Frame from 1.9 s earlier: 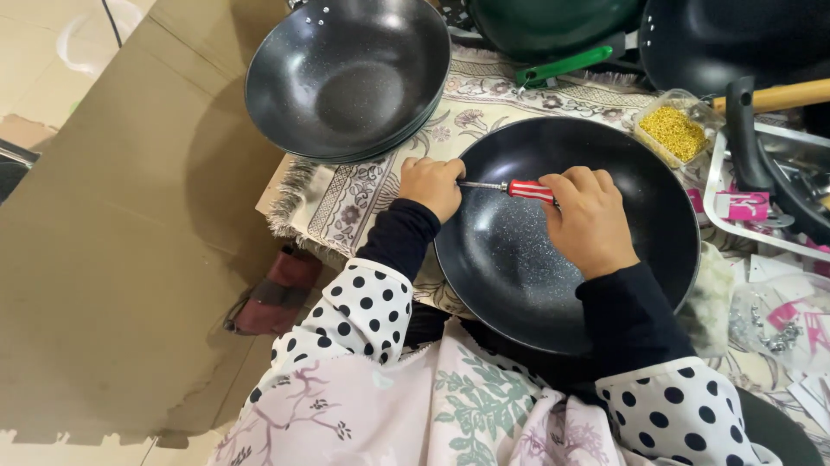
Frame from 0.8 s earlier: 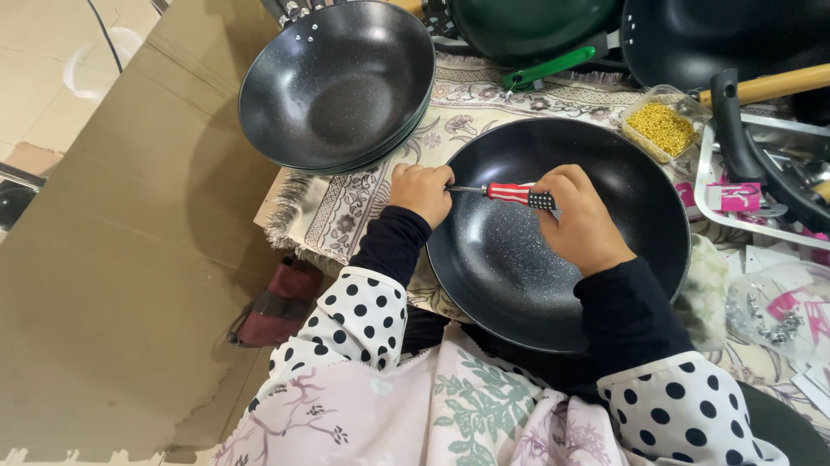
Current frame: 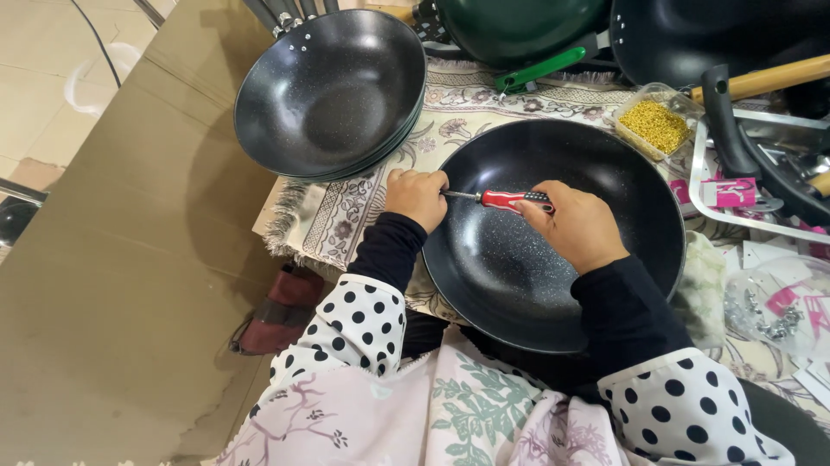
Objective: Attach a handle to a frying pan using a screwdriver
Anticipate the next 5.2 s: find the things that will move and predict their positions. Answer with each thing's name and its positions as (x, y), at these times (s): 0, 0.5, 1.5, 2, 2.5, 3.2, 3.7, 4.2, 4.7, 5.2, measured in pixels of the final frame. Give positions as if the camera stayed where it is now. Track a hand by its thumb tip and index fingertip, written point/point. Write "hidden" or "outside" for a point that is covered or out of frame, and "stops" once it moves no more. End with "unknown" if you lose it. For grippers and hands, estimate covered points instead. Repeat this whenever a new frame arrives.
right hand: (521, 206)/(537, 191) (528, 219)/(527, 183) (518, 216)/(531, 183) (517, 215)/(531, 184) (538, 197)/(553, 177) (530, 204)/(541, 183) (527, 205)/(538, 182) stops

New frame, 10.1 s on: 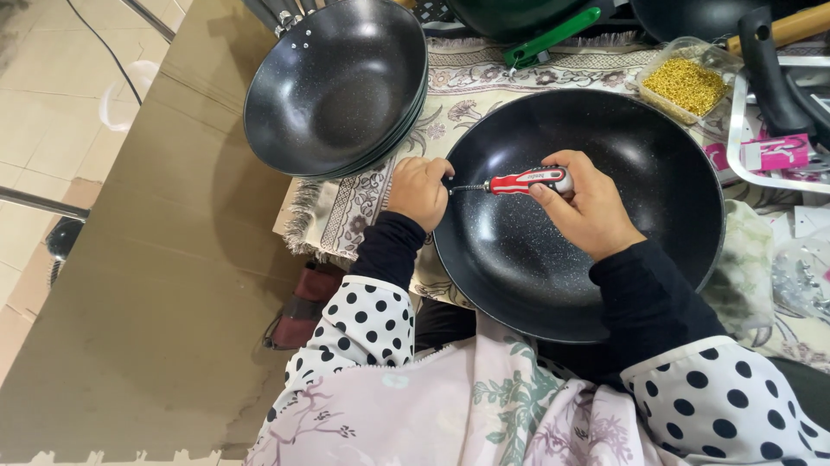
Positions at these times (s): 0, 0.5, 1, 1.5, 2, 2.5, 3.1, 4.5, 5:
left hand: (439, 184)/(448, 172) (439, 184)/(448, 174) (440, 183)/(448, 173) (441, 184)/(448, 175) (445, 188)/(448, 189) stops

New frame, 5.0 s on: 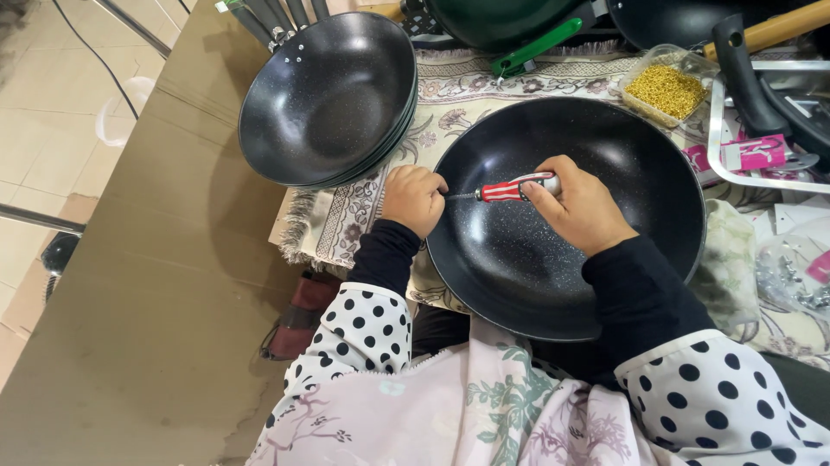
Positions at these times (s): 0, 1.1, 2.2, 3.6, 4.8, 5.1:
red stars-and-stripes screwdriver: (501, 192) (501, 194) (499, 196) (496, 199) (508, 208) (508, 207)
right hand: (526, 185)/(539, 173) (523, 197)/(536, 179) (525, 200)/(530, 178) (520, 201)/(525, 179) (523, 220)/(520, 195) (523, 222)/(520, 195)

